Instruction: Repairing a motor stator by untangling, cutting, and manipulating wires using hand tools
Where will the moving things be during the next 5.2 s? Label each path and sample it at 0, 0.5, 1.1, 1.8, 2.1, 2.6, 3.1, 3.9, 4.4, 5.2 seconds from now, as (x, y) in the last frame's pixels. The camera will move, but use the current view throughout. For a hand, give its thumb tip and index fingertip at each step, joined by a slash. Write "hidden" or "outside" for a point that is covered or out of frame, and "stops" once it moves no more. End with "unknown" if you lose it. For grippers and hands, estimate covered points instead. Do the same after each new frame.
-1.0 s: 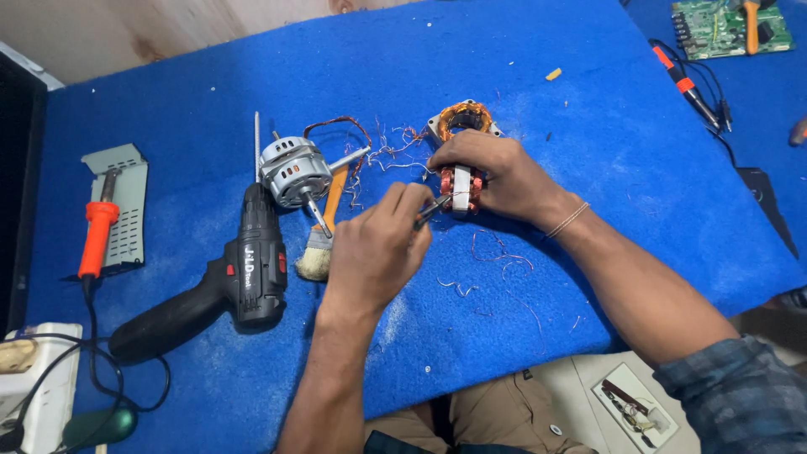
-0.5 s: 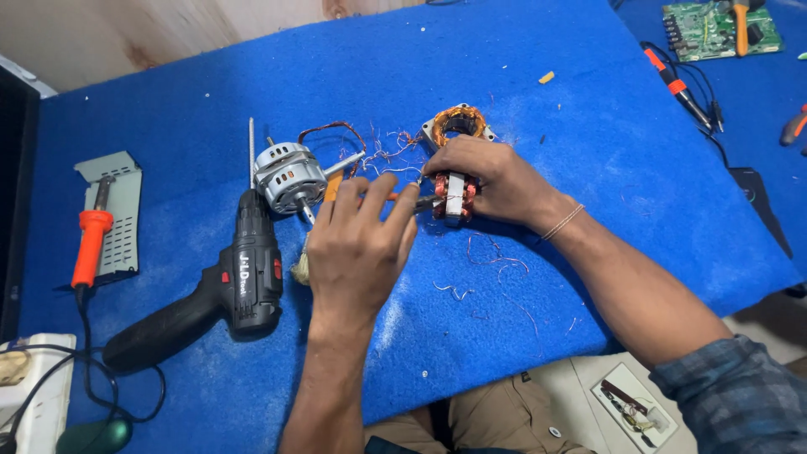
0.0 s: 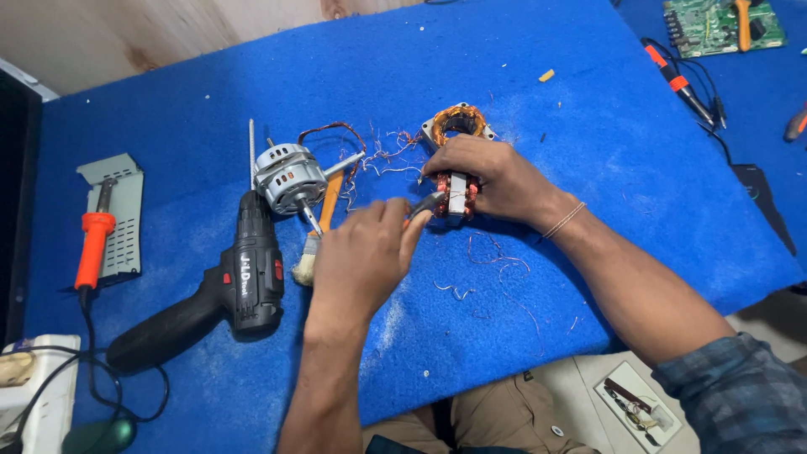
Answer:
orange-handled cutting pliers: (416, 214) (413, 222) (417, 225) (416, 220) (404, 216) (402, 195) (414, 212) (408, 204) (409, 211) (414, 212)
left hand: (428, 219)/(401, 213) (427, 210)/(425, 255) (421, 241)/(414, 222) (410, 228)/(417, 207) (391, 222)/(404, 199) (406, 195)/(407, 188) (407, 221)/(417, 201) (390, 213)/(401, 188) (388, 217)/(404, 191) (390, 218)/(406, 200)
right hand: (432, 198)/(424, 176) (438, 193)/(424, 179) (439, 192)/(427, 178) (447, 188)/(423, 179) (449, 186)/(424, 179) (452, 181)/(425, 179) (449, 186)/(426, 182) (451, 183)/(426, 181) (457, 182)/(425, 183) (446, 186)/(424, 182)

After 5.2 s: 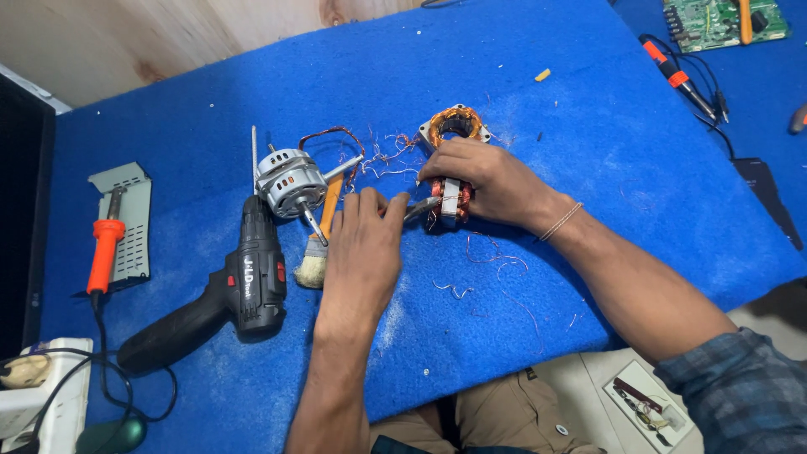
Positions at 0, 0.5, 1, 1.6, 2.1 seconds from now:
orange-handled cutting pliers: (411, 213) (411, 217) (417, 223) (420, 243) (405, 236)
left hand: (387, 219)/(403, 202) (391, 226)/(399, 205) (421, 233)/(407, 231) (440, 231)/(435, 252) (415, 226)/(428, 229)
right hand: (442, 187)/(420, 183) (452, 182)/(421, 183) (441, 185)/(419, 182) (429, 205)/(419, 193) (428, 201)/(421, 193)

